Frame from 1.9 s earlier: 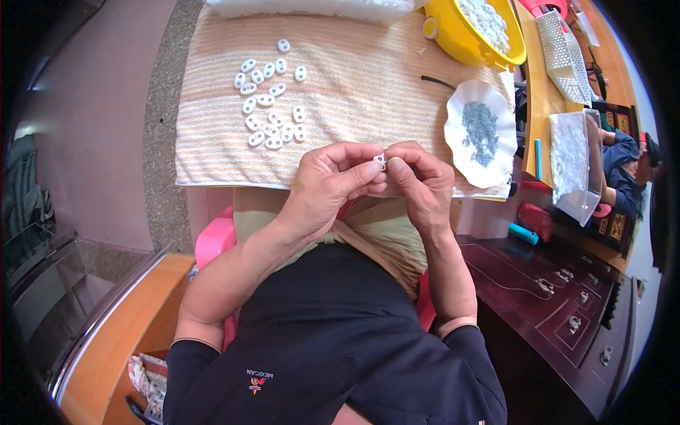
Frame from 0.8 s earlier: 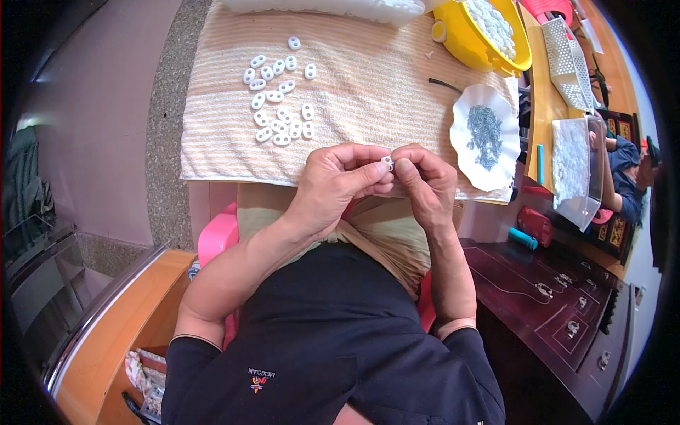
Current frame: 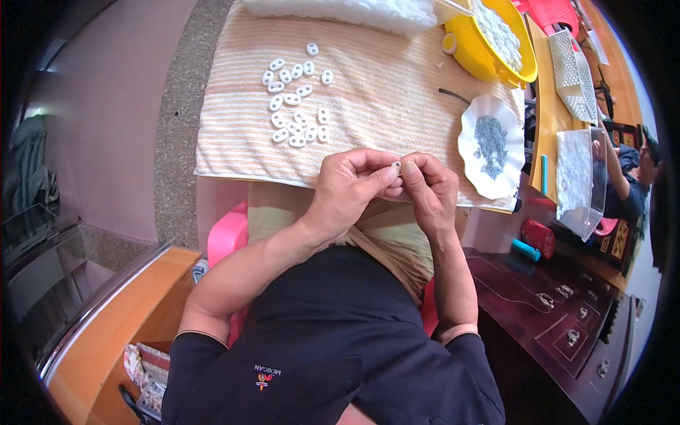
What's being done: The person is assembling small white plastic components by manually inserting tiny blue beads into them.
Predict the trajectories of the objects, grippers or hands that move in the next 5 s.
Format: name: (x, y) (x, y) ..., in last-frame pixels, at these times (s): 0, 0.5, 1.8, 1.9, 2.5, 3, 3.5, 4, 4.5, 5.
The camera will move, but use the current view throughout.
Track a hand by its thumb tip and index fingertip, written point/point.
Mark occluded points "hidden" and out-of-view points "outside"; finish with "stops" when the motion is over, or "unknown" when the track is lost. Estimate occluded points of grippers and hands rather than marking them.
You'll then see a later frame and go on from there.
small white plastic two-ring insert: (396, 166) (397, 165) (389, 148) (387, 146) (386, 141) (386, 143) (383, 141) (382, 141) (378, 138) (372, 135)
white oval two-hole plastic shell: (327, 76) (327, 76) (327, 76) (327, 76) (329, 78) (332, 88) (347, 97) (362, 106) (376, 117) (391, 124)
tiny blue-grey metal spring: hidden hidden (399, 144) (398, 143) (397, 137) (397, 141) (392, 138) (391, 139) (387, 134) (381, 131)
left hand: (394, 170)/(398, 161) (393, 168)/(397, 158) (378, 151)/(386, 138) (376, 149)/(384, 134) (373, 146)/(381, 127) (375, 146)/(382, 133) (373, 145)/(377, 131) (372, 145)/(376, 132) (368, 140)/(371, 130) (363, 137)/(364, 127)
right hand: (405, 165)/(398, 167) (410, 163)/(401, 164) (408, 124)/(402, 118) (382, 109)/(382, 100) (333, 83)/(333, 72) (339, 90)/(338, 84) (374, 107)/(365, 92) (369, 115)/(364, 103) (385, 127)/(376, 110) (394, 136)/(391, 116)

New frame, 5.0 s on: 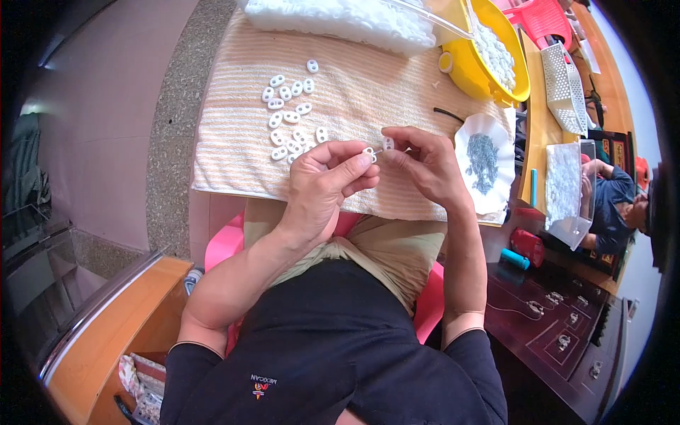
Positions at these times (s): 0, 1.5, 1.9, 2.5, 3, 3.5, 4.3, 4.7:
small white plastic two-ring insert: (370, 155) (373, 163) (373, 163) (373, 163) stops
white oval two-hole plastic shell: (388, 143) hidden hidden (391, 158) stops

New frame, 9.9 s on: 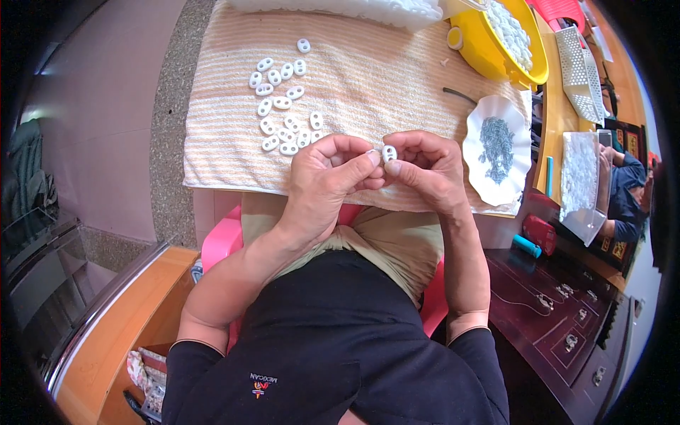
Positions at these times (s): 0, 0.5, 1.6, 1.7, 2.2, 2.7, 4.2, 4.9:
left hand: (372, 155)/(370, 147) (372, 155)/(372, 147) (370, 154)/(376, 149) (371, 153)/(377, 149) (374, 156)/(378, 151) (372, 156)/(376, 152) (371, 158)/(376, 162) (369, 157)/(378, 159)

